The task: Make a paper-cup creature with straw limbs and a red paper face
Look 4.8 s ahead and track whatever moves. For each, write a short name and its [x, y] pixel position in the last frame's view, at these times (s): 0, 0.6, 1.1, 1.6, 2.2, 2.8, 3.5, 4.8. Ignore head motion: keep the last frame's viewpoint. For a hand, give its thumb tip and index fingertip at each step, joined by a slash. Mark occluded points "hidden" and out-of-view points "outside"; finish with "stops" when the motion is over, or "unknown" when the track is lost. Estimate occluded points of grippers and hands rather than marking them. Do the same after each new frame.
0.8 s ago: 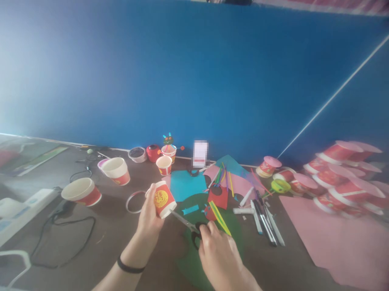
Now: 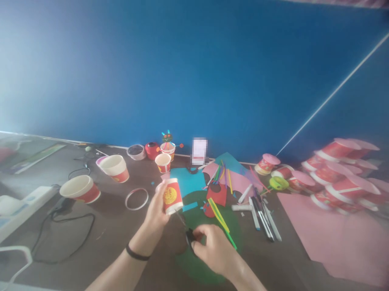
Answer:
red and white paper cup with yellow emblem: [171, 196] [183, 192] [186, 189] [184, 189] [186, 190] [186, 192] [184, 197] [182, 202]
black-handled scissors: [188, 232] [193, 226] [200, 221] [199, 225] [203, 229] [200, 228] [202, 241] [223, 234]
left hand: [170, 182]/[172, 184] [178, 177]/[184, 182] [180, 175]/[183, 178] [175, 175]/[186, 178] [179, 175]/[185, 180] [179, 178]/[184, 181] [174, 181]/[189, 179] [168, 181]/[195, 179]
right hand: [196, 241]/[192, 243] [197, 228]/[188, 234] [204, 224]/[207, 228] [205, 224]/[193, 238] [200, 233]/[205, 243] [202, 237]/[207, 242] [196, 242]/[204, 249] [221, 249]/[232, 253]

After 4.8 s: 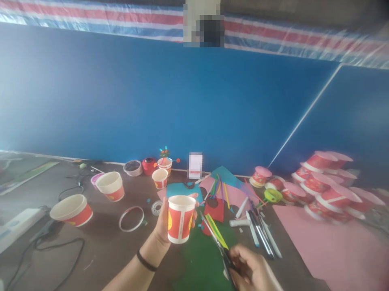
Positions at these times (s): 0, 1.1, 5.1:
red and white paper cup with yellow emblem: [181, 219] [186, 231] [190, 222]
black-handled scissors: [222, 252] [232, 259] hidden
left hand: [167, 197]/[193, 195] [174, 221]/[197, 209] [192, 247]/[197, 209]
right hand: [221, 269]/[233, 273] [236, 273]/[238, 273] unknown

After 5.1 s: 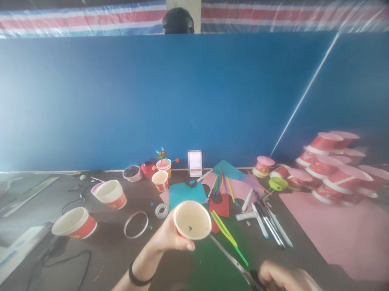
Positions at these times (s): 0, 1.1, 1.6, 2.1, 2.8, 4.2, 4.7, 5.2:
red and white paper cup with yellow emblem: [191, 225] [188, 207] [190, 208] [188, 206] [196, 224] [196, 226] [191, 226] [182, 224]
black-handled scissors: hidden hidden hidden hidden [223, 223] [220, 221] [235, 241] [225, 243]
left hand: [194, 251]/[198, 210] [200, 217]/[186, 194] [199, 217]/[183, 194] [198, 213]/[190, 197] [201, 222]/[190, 197] [200, 228]/[192, 199] [195, 249]/[190, 208] [171, 220]/[189, 210]

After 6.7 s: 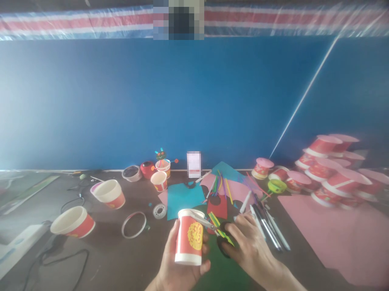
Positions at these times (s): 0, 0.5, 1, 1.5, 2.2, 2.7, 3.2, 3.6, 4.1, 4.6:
red and white paper cup with yellow emblem: [190, 237] [186, 239] [173, 237] [195, 246] [213, 252] stops
black-handled scissors: [216, 230] [244, 226] [306, 243] [296, 239] stops
bundle of yellow and green straws: [222, 231] [222, 231] [222, 231] [222, 231] [223, 217] [211, 218] [209, 223] [210, 223] [211, 226] [215, 229]
left hand: [183, 221]/[204, 229] [177, 223]/[195, 224] [178, 245]/[170, 217] [199, 267]/[197, 232] [218, 286]/[208, 227] [215, 243]/[214, 225] [220, 243]/[221, 247] [220, 239]/[223, 252] [222, 244]/[224, 260] [219, 235]/[226, 241]
right hand: [226, 236]/[226, 236] [244, 229]/[248, 235] [301, 242]/[311, 252] [275, 222]/[277, 226] [223, 214]/[224, 215] [217, 215]/[218, 214] [213, 221]/[215, 222] [214, 217]/[216, 222] [216, 213]/[212, 214] [216, 199]/[209, 202]

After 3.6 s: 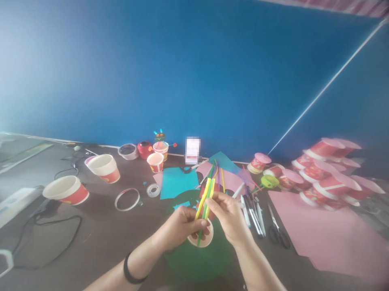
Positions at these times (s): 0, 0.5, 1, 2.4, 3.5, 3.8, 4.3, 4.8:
left hand: [209, 221]/[209, 232] [210, 225]/[210, 239] [208, 217]/[214, 223] [205, 203]/[213, 214] [206, 204]/[207, 207] [207, 204]/[207, 208] [207, 201]/[208, 207] [206, 198]/[207, 204]
right hand: [207, 200]/[207, 206] [209, 197]/[205, 197] [210, 184]/[203, 187] [205, 189]/[198, 194] [208, 189]/[199, 193] [208, 189]/[200, 194] [208, 189]/[201, 198] [206, 190]/[198, 196]

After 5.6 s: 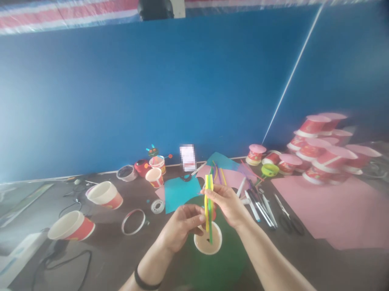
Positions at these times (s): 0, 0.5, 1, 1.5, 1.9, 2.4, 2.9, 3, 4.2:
bundle of yellow and green straws: [209, 205] [208, 206] [208, 206] [209, 205] [208, 206] [202, 201] [202, 202] [202, 203] [209, 206]
left hand: [206, 216]/[206, 217] [208, 221]/[207, 222] [206, 214]/[208, 217] [208, 218]/[208, 218] [210, 213]/[217, 219] [205, 210]/[210, 213] [206, 211]/[210, 215] [205, 211]/[210, 216] [205, 225]/[206, 208]
right hand: [205, 191]/[204, 198] [204, 192]/[204, 201] [203, 195]/[201, 201] [205, 192]/[203, 198] [205, 193]/[205, 202] [204, 201]/[202, 203] [202, 204]/[205, 207] [203, 201]/[205, 205] [208, 199]/[204, 202]

